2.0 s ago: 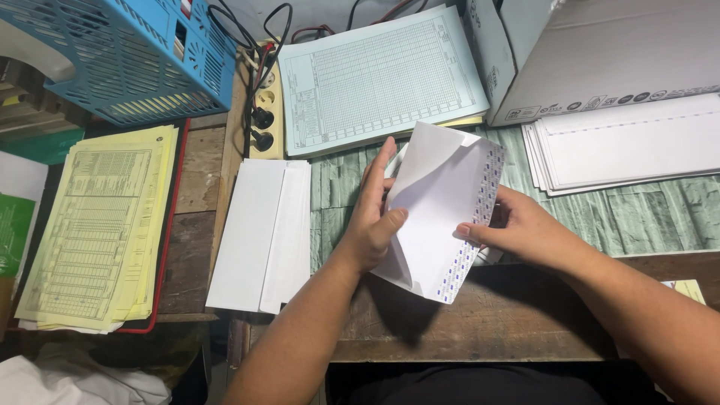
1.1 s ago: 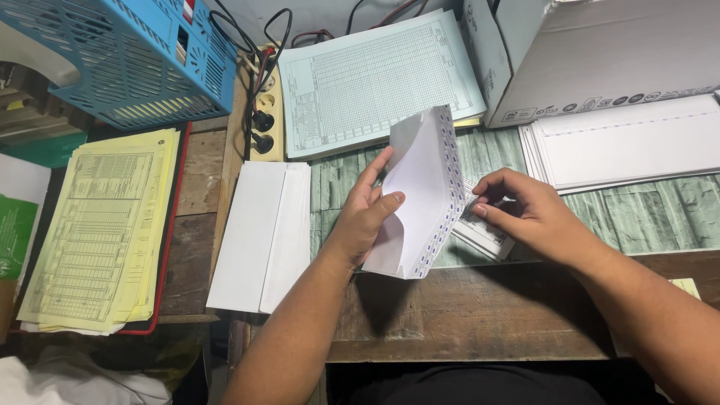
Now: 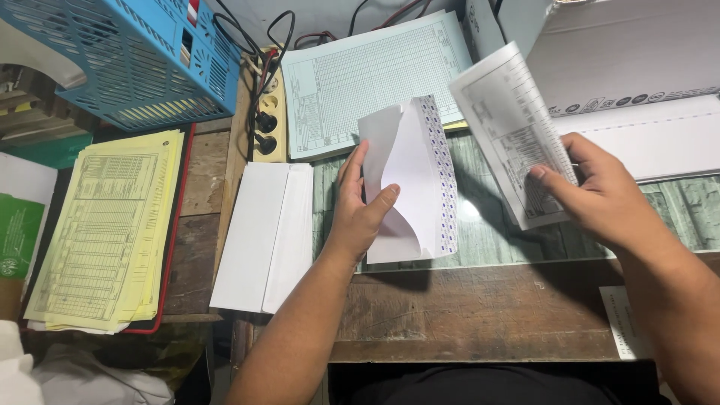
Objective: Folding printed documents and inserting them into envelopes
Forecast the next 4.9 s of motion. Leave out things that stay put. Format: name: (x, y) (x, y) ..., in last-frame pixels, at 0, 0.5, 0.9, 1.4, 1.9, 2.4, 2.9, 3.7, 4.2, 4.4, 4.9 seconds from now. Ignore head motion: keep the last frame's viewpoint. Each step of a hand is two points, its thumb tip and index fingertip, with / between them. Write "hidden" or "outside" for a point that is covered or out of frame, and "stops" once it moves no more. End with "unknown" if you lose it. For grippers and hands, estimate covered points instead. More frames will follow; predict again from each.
white envelope: (407, 182) (402, 181) (415, 192) (417, 195) (408, 188) (405, 187) (412, 193) (393, 177) (400, 181) stops
folded white printed form: (515, 137) (485, 212) (479, 224) (480, 217) (466, 207) (476, 239) (464, 245) (467, 188) (474, 175) (474, 178) (487, 175)
left hand: (394, 187)/(366, 143) (406, 194)/(363, 139) (419, 206)/(385, 146) (424, 211)/(388, 147) (418, 199)/(375, 144) (418, 201)/(374, 144) (423, 206)/(379, 145) (409, 191)/(351, 139) (420, 200)/(366, 139) (422, 203)/(370, 140) (424, 205)/(376, 142)
right hand: (537, 171)/(534, 162) (504, 221)/(495, 191) (509, 244)/(481, 198) (521, 247)/(501, 149) (493, 227)/(484, 160) (519, 251)/(488, 211) (499, 254)/(469, 214) (509, 200)/(522, 167) (509, 183)/(546, 120) (487, 202)/(474, 171) (489, 200)/(486, 180)

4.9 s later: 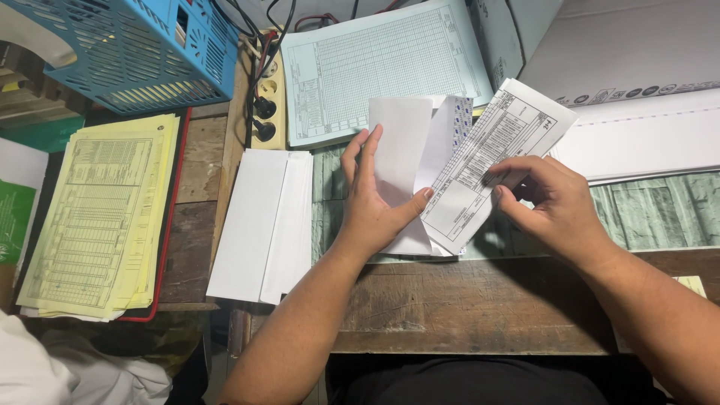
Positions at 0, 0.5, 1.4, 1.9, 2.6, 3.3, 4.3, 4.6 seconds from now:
white envelope: (409, 172) (419, 180) (432, 178) (447, 194) (456, 208) (442, 195) (401, 166) (268, 181)
folded white printed form: (495, 165) (473, 188) (475, 195) (478, 205) hidden hidden hidden hidden
left hand: (429, 195)/(380, 128) (441, 208)/(392, 130) (452, 220)/(402, 133) (433, 194)/(402, 135) (443, 220)/(410, 141) (425, 189)/(390, 139) (415, 220)/(398, 141) (306, 234)/(280, 192)
right hand: (496, 191)/(493, 171) (483, 209)/(473, 192) (481, 215)/(471, 199) (482, 210)/(480, 166) (486, 202)/(488, 159) (508, 175)/(519, 141) (487, 221)/(462, 179) (505, 215)/(484, 180)

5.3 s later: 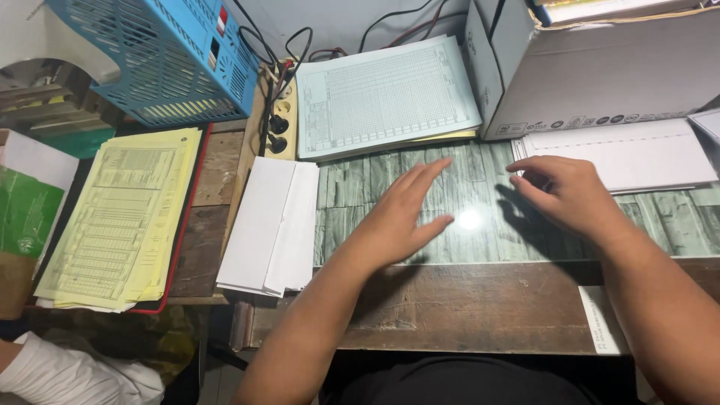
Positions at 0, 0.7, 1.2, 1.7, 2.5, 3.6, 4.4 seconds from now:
light blue printed sheet: (385, 97) (386, 100) (385, 106) (414, 101) (449, 211) (420, 206) (429, 246)
left hand: (453, 221)/(450, 160) (395, 153)/(403, 134) (397, 150)/(398, 128) (422, 159)/(425, 137) (412, 212)/(431, 192) (359, 224)/(360, 204) (459, 281)/(448, 215)
right hand: (514, 181)/(507, 171) (501, 212)/(492, 193) (503, 207)/(495, 187) (494, 194)/(475, 171) (471, 240)/(435, 284) (494, 209)/(475, 159) (490, 221)/(476, 184)

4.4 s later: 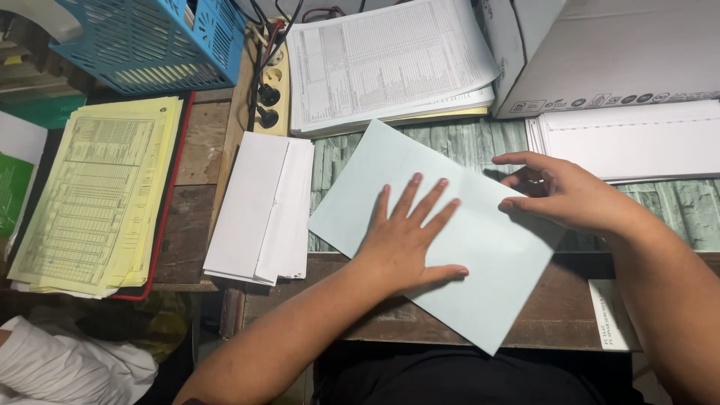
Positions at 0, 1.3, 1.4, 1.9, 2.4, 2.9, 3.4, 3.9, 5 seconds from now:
light blue printed sheet: (439, 234) (411, 206) (411, 206) (412, 208) (412, 207) (411, 206) (410, 208) (414, 206) (446, 194)
left hand: (468, 272)/(459, 199) (419, 210)/(422, 169) (427, 214)/(428, 169) (449, 229)/(433, 176) (447, 229)/(433, 173) (450, 228)/(433, 170) (452, 243)/(432, 169) (454, 232)/(430, 157) (417, 204)/(411, 171)
right hand: (505, 207)/(490, 165) (470, 240)/(452, 196) (469, 243)/(451, 199) (464, 212)/(463, 165) (469, 221)/(473, 166) (470, 274)/(476, 192) (490, 295)/(490, 270) (456, 215)/(485, 132) (506, 208)/(486, 203)

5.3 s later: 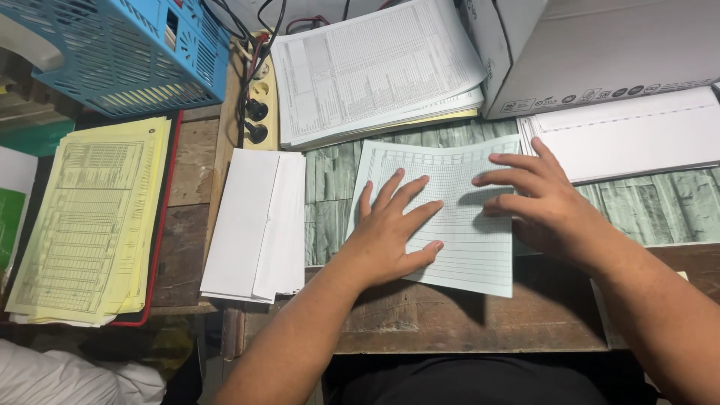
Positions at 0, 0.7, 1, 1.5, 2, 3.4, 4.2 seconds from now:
light blue printed sheet: (439, 214) (438, 225) (441, 227) (427, 227) (426, 227) (427, 223) (434, 213)
left hand: (439, 247)/(442, 207) (443, 252)/(444, 206) (423, 242)/(425, 206) (398, 216)/(407, 167) (438, 260)/(426, 191) (442, 309)/(433, 181) (400, 193)/(385, 191)
right hand: (494, 221)/(491, 210) (480, 216)/(484, 191) (474, 228)/(459, 213) (466, 239)/(452, 219) (467, 246)/(464, 207) (471, 214)/(507, 128) (485, 232)/(469, 233)

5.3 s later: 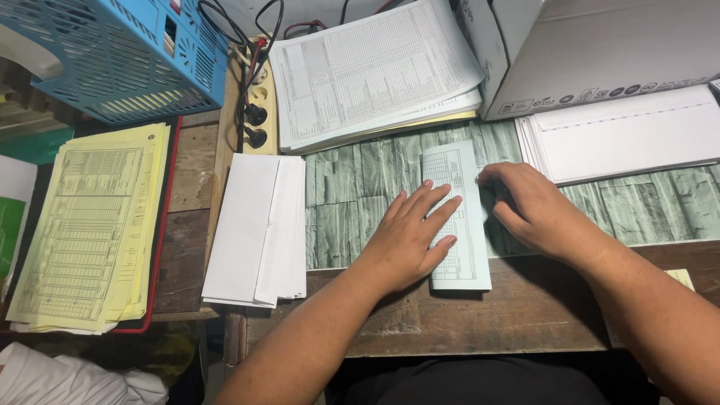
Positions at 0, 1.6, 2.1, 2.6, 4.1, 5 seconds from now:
light blue printed sheet: (456, 217) (470, 235) (471, 233) (471, 232) (469, 228) (470, 224)
left hand: (452, 238)/(459, 201) (461, 293)/(466, 229) (461, 306)/(470, 224) (461, 303)/(469, 223) (462, 308)/(461, 206) (468, 289)/(463, 205)
right hand: (497, 203)/(480, 175) outside/(698, 66) unknown

